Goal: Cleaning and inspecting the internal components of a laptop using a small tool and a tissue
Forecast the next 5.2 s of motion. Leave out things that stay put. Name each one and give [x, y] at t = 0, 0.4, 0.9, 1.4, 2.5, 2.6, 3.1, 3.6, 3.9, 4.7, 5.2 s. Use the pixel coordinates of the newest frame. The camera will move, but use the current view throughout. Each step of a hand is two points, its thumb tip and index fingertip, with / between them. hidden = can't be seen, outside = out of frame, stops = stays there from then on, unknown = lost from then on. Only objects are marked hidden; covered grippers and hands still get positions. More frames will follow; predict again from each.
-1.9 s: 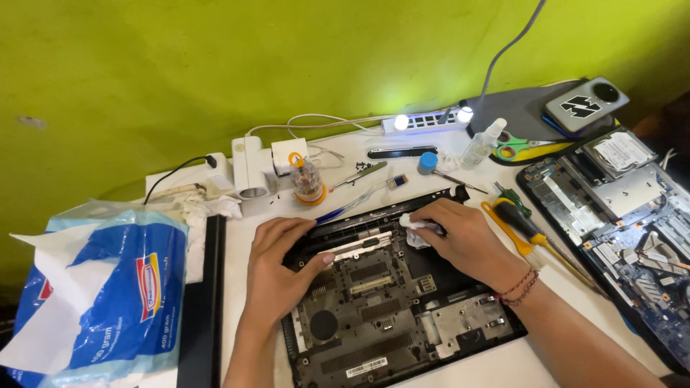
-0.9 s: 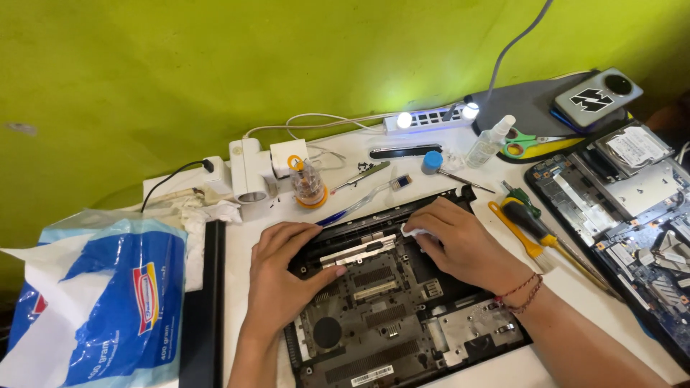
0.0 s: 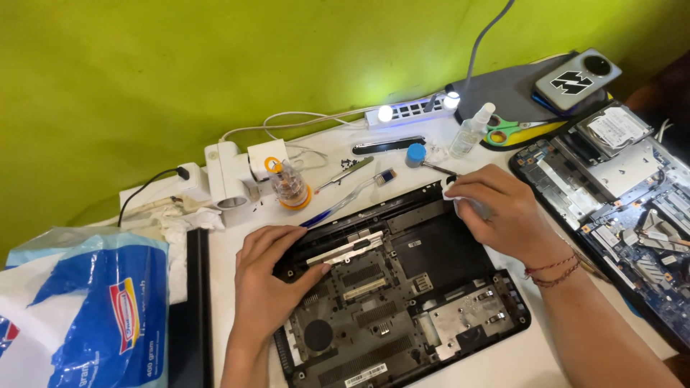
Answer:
crumpled white tissue: [452, 193] [429, 216] [442, 209] [453, 208] [451, 175] [459, 177] [403, 213] [413, 205] [376, 222] [378, 210] [323, 237]
left hand: [326, 264]/[307, 231] [325, 265]/[305, 231] [325, 263]/[305, 230] [323, 262]/[304, 231] [322, 265]/[305, 231] [323, 265]/[306, 233] [320, 261]/[305, 231] [320, 261]/[305, 230] [319, 262]/[301, 232] [318, 264]/[303, 232] [318, 267]/[295, 223]
right hand: [461, 196]/[447, 196] [435, 215]/[423, 215] [443, 209]/[435, 208] [456, 204]/[445, 207] [462, 179]/[455, 182] [475, 178]/[462, 181] [416, 222]/[398, 216] [420, 208]/[404, 196] [380, 222]/[364, 215] [375, 212]/[362, 208] [323, 239]/[314, 240]

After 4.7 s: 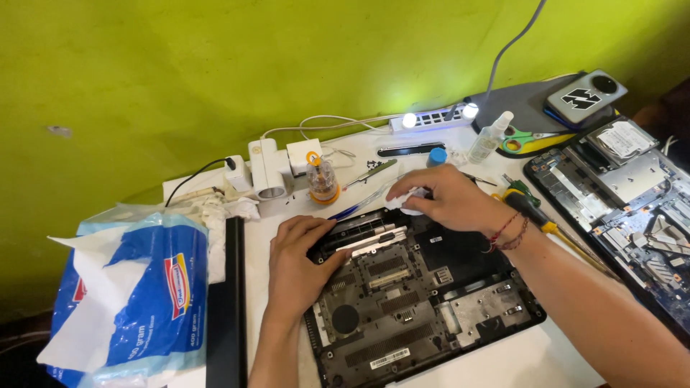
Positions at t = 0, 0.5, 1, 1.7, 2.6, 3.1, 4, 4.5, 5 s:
crumpled white tissue: [406, 202] [355, 225] [328, 235] [343, 236] [342, 244] [345, 225] [332, 240] [344, 224] [338, 253]
left hand: [347, 252]/[334, 223] [347, 255]/[327, 214] [341, 256]/[322, 210] [349, 262]/[323, 209] [353, 264]/[328, 212] [351, 257]/[329, 217] [322, 235]/[320, 227] [323, 252]/[316, 214] [338, 260]/[330, 225]
right hand: [404, 204]/[391, 200] [355, 227]/[346, 228] [326, 239]/[318, 239] [338, 236]/[329, 233] [345, 244]/[332, 244] [345, 243]/[333, 217] [331, 238]/[325, 226] [338, 214]/[328, 210] [331, 251]/[332, 252]

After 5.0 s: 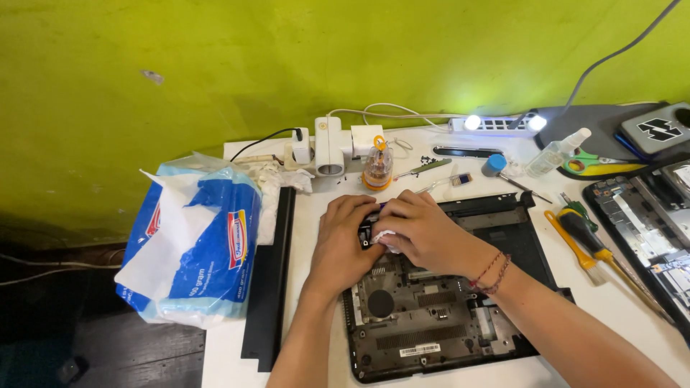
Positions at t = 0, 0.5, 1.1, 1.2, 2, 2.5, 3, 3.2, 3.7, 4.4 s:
crumpled white tissue: [385, 238] [384, 231] [395, 229] [398, 240] [420, 215] [406, 233] [422, 228] [427, 238] [431, 230] [460, 214]
left hand: [382, 246]/[380, 210] [391, 255]/[380, 210] [398, 262]/[381, 210] [399, 261]/[381, 209] [400, 265]/[382, 209] [391, 244]/[382, 210] stops
right hand: [380, 235]/[379, 237] [378, 231]/[379, 227] [392, 230]/[390, 225] [394, 239]/[392, 237] [412, 216]/[408, 214] [406, 232]/[404, 229] [413, 225]/[413, 222] [420, 238]/[417, 236] [426, 228]/[417, 226] [454, 210]/[451, 204]

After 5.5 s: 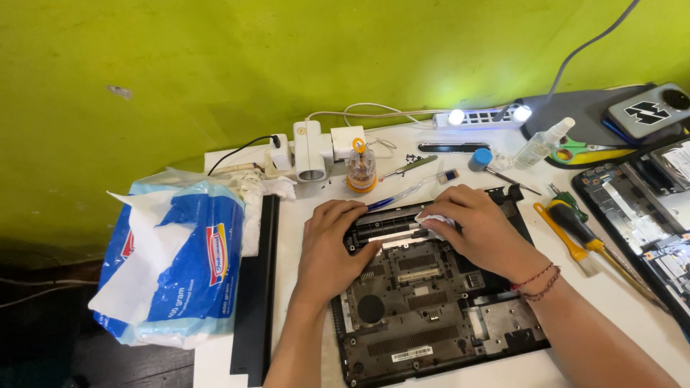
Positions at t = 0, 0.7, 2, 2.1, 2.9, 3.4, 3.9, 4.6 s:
crumpled white tissue: [433, 223] [436, 220] [450, 222] [439, 226] [460, 216] [445, 230] [442, 241] [431, 244]
right hand: [427, 220]/[424, 217] [428, 214]/[423, 209] [438, 222]/[440, 219] [433, 226]/[437, 222] [453, 213]/[452, 205] [438, 228]/[440, 226] [434, 239]/[437, 238] [424, 240]/[426, 240]

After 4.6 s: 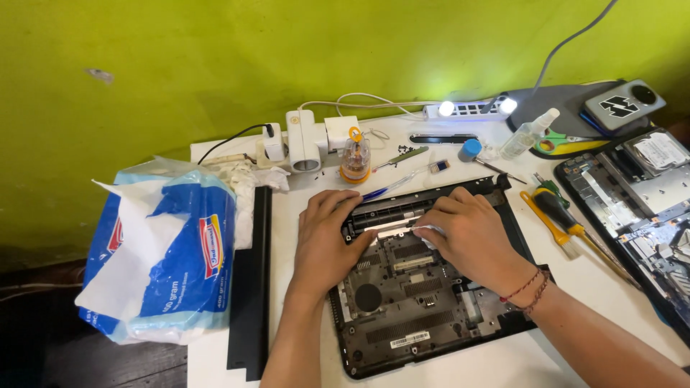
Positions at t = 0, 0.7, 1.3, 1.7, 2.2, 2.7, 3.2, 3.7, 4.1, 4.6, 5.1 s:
crumpled white tissue: [427, 233] [438, 232] [421, 233] [390, 237] [402, 226] [386, 246] [379, 247] [361, 257] [359, 250] [338, 245] [333, 243]
left hand: [372, 236]/[361, 203] [374, 237]/[361, 203] [372, 222]/[360, 201] [370, 221]/[358, 201] [370, 222]/[358, 200] [349, 203]/[345, 192] [324, 197]/[333, 193] [308, 197]/[322, 185] [303, 195]/[327, 183] [289, 196]/[323, 182] [287, 197]/[322, 183]
right hand: [420, 229]/[422, 229] [430, 227]/[434, 224] [411, 224]/[407, 223] [394, 229]/[393, 227] [403, 219]/[400, 222] [387, 242]/[387, 240] [381, 245]/[381, 242] [356, 256]/[360, 256] [361, 247]/[365, 248] [345, 248]/[342, 252] [338, 246]/[340, 243]

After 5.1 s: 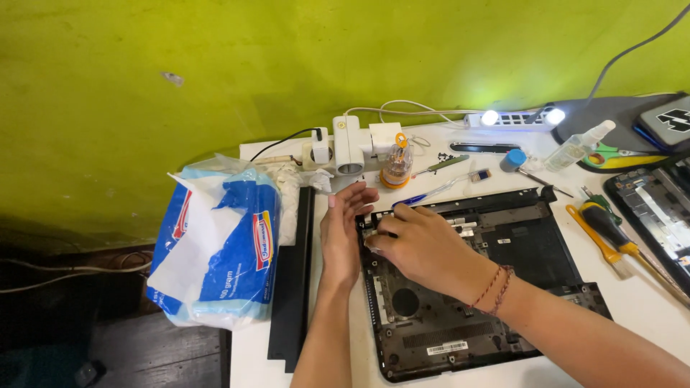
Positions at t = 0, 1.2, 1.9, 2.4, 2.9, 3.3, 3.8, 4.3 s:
crumpled white tissue: [371, 244] [367, 231] [381, 211] [364, 232] [387, 226] [393, 194] [379, 199] [386, 203]
left hand: [329, 197]/[362, 185] [330, 195]/[363, 185] [327, 195]/[362, 184] [327, 195]/[361, 184] [319, 196]/[360, 184] [386, 210]/[378, 189] [382, 203]/[377, 195] [388, 209]/[379, 206]
right hand: [376, 248]/[377, 245] [370, 234]/[383, 236] [383, 209]/[376, 204] [370, 233]/[373, 230] [385, 221]/[381, 220] [406, 190]/[400, 187] [393, 201]/[388, 198] [378, 214]/[373, 186]

